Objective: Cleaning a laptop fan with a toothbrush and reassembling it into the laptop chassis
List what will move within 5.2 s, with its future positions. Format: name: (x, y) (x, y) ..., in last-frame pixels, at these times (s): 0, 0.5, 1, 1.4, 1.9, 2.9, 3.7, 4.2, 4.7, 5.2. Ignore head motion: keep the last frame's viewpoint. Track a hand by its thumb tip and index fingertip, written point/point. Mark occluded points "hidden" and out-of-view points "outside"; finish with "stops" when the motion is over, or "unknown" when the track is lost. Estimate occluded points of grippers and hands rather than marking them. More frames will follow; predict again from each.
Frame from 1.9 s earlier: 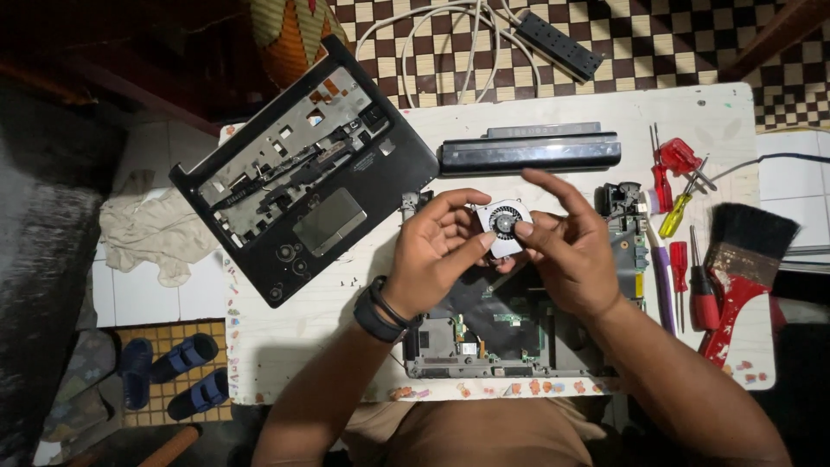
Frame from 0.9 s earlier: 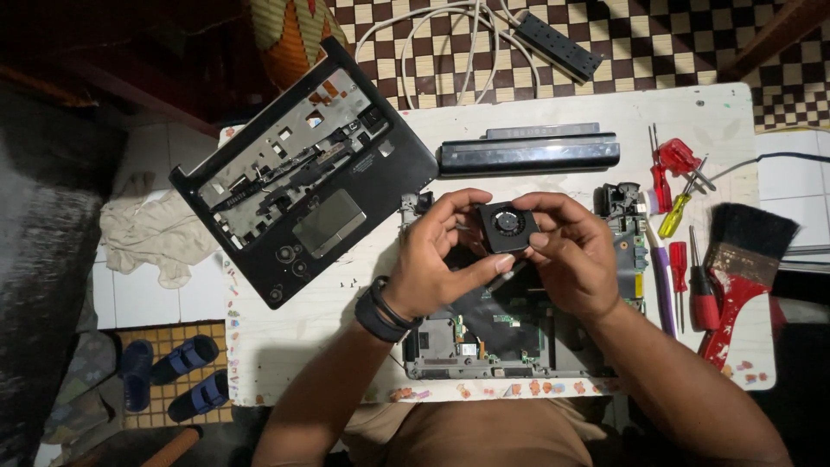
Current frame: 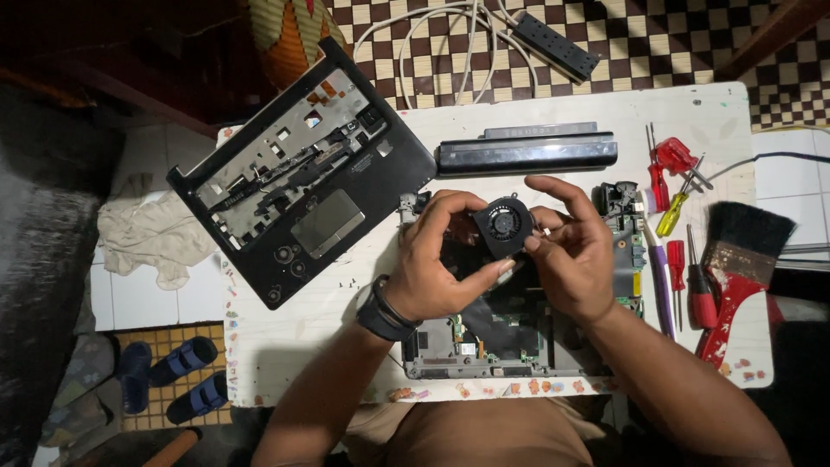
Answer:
small black laptop cooling fan: (504, 226) (497, 236) (496, 233) (497, 231) (497, 231) (495, 231) (448, 207) (431, 202) (422, 198) (418, 192)
left hand: (505, 260)/(482, 203) (484, 233)/(480, 221) (485, 236)/(481, 226) (487, 240)/(483, 210) (486, 241)/(484, 212) (481, 238)/(482, 211) (437, 221)/(431, 190) (415, 213)/(408, 177) (406, 207)/(401, 175) (402, 203)/(397, 171)
right hand: (530, 243)/(533, 184) (514, 248)/(526, 192) (518, 246)/(531, 186) (524, 241)/(535, 184) (523, 242)/(534, 185) (522, 242)/(524, 183) (622, 268)/(626, 225) (710, 293)/(710, 290) (726, 288)/(727, 281) (721, 257)/(721, 250)

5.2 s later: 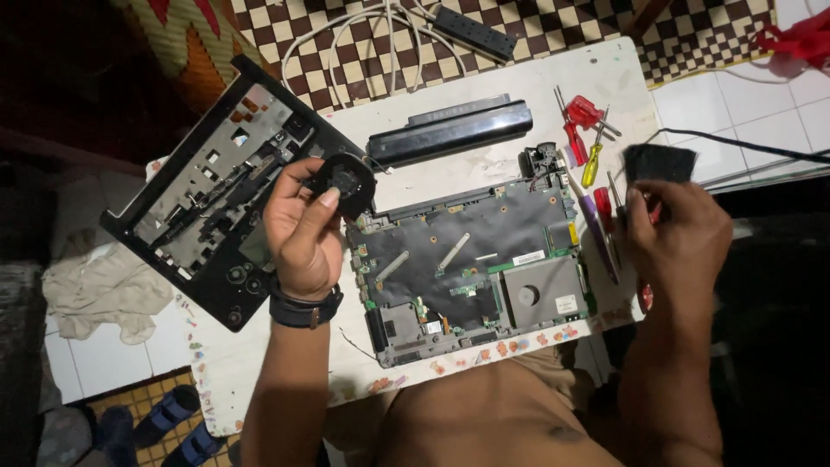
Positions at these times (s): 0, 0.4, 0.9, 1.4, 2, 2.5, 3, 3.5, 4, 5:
small black laptop cooling fan: (345, 183) (349, 184) (349, 184) (352, 185) (356, 180) (342, 177) (357, 177) (362, 180) (368, 181) (374, 185)
yellow-handled screwdriver: (594, 157) (594, 157) (590, 158) (580, 241) (528, 259) (491, 245) (480, 208) (481, 209) (486, 219) (480, 233)
left hand: (331, 196)/(322, 167) (337, 194)/(328, 168) (338, 193)/(329, 166) (339, 193)/(332, 166) (342, 189)/(338, 164) (329, 187)/(321, 160) (342, 187)/(336, 162) (345, 186)/(342, 161) (354, 191)/(352, 166) (361, 193)/(356, 167)
right hand: (635, 193)/(635, 187) (607, 173)/(616, 172) (585, 172)/(599, 184) (582, 258)/(584, 243) (539, 272)/(531, 264) (509, 262)/(496, 251) (497, 224)/(489, 211) (494, 224)/(490, 209) (496, 236)/(497, 220) (490, 245)/(489, 231)

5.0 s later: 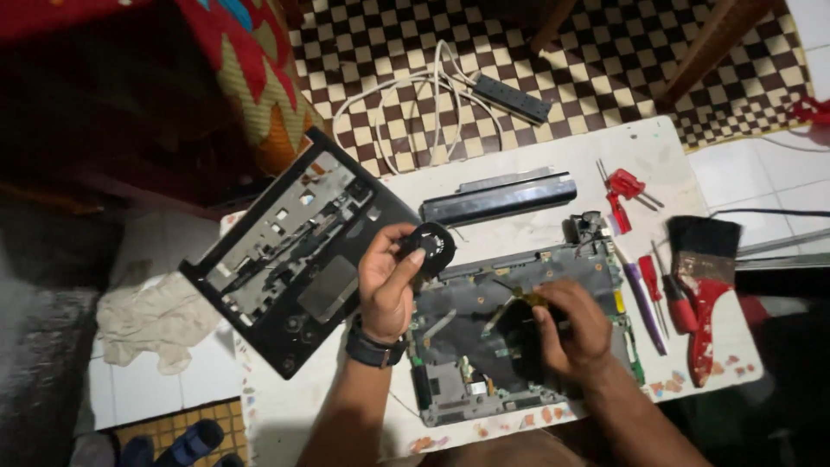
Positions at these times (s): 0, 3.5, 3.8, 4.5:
small black laptop cooling fan: (429, 246) (378, 236) (386, 236) (407, 254)
yellow-handled screwdriver: (528, 297) hidden hidden (693, 421)
left hand: (418, 254)/(413, 229) (360, 244)/(356, 221) (374, 246)/(367, 223) (397, 262)/(391, 239)

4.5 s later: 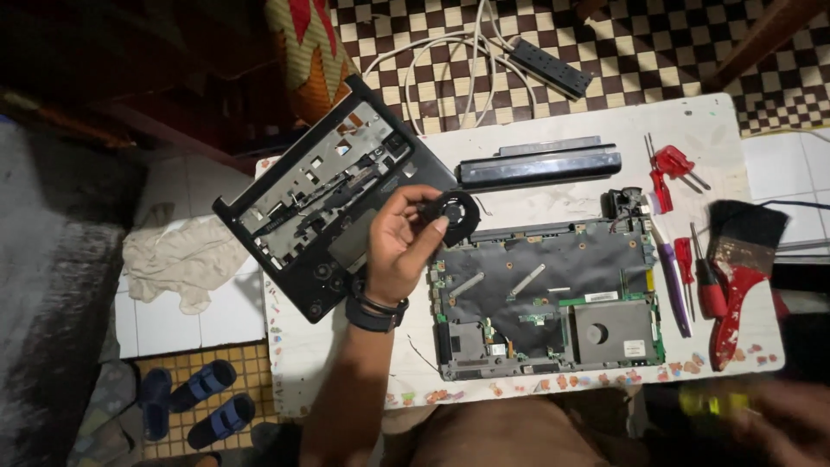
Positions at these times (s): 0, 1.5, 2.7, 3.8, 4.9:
small black laptop cooling fan: (453, 214) (488, 229) (492, 237) (486, 228) (468, 223)
yellow-handled screwdriver: (711, 403) (612, 217) (625, 219) (620, 205) (619, 222)
left hand: (443, 221)/(438, 197) (477, 234)/(476, 212) (481, 241)/(480, 217) (473, 234)/(474, 210) (456, 235)/(453, 209)
right hand: (729, 410)/(704, 394) (646, 202)/(624, 205) (656, 212)/(637, 207) (652, 197)/(638, 196) (645, 222)/(632, 213)

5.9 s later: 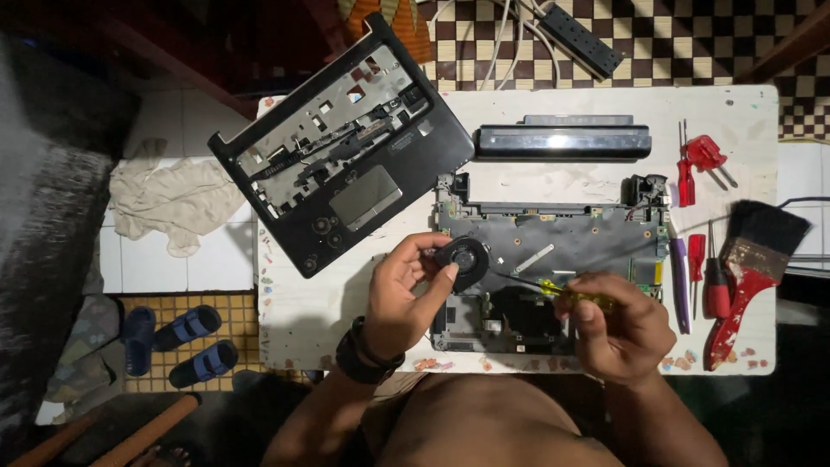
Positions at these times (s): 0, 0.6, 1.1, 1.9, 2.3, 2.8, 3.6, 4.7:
small black laptop cooling fan: (463, 261) (464, 267) (495, 299) (526, 270) (525, 259) (529, 256) (525, 275) (517, 278)
yellow-handled screwdriver: (558, 289) (568, 286) (532, 294) (565, 272) hidden hidden (566, 273) (562, 276)
left hand: (455, 271)/(452, 245) (455, 276)/(453, 251) (484, 307)/(489, 277) (375, 279)/(377, 274) (377, 268)/(379, 264) (378, 271)/(380, 277) (479, 260)/(484, 256) (504, 254)/(501, 257)
right hand: (581, 305)/(577, 285) (598, 295)/(586, 283) (514, 305)/(516, 302) (543, 272)/(547, 277) (541, 260)/(545, 264) (542, 259)/(545, 262) (540, 278)/(544, 282) (532, 279)/(536, 288)

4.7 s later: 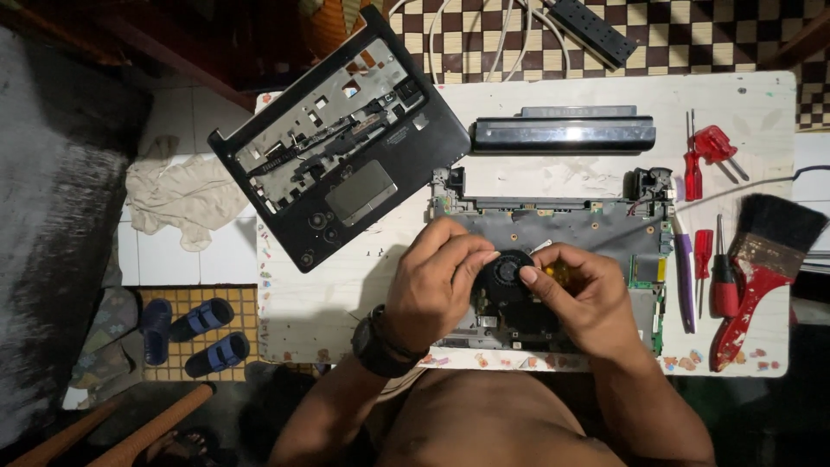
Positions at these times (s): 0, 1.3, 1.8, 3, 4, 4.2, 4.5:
small black laptop cooling fan: (507, 274) (508, 268) (508, 268) (518, 220) (503, 213) (507, 211) (511, 219)
yellow-handled screwdriver: (555, 272) (556, 270) (557, 269) (629, 193) (597, 199) (596, 203) (597, 207)
left hand: (491, 249)/(489, 253) (490, 239)/(493, 239) (494, 249)/(489, 241) (503, 220)/(498, 225) (488, 213)/(478, 220) (491, 211)/(483, 218) (495, 215)/(489, 218)
right hand: (524, 275)/(529, 284) (526, 267)/(528, 278) (525, 266)/(527, 278) (683, 167)/(649, 140) (648, 216)/(626, 197) (636, 229)/(623, 208) (636, 231)/(610, 212)

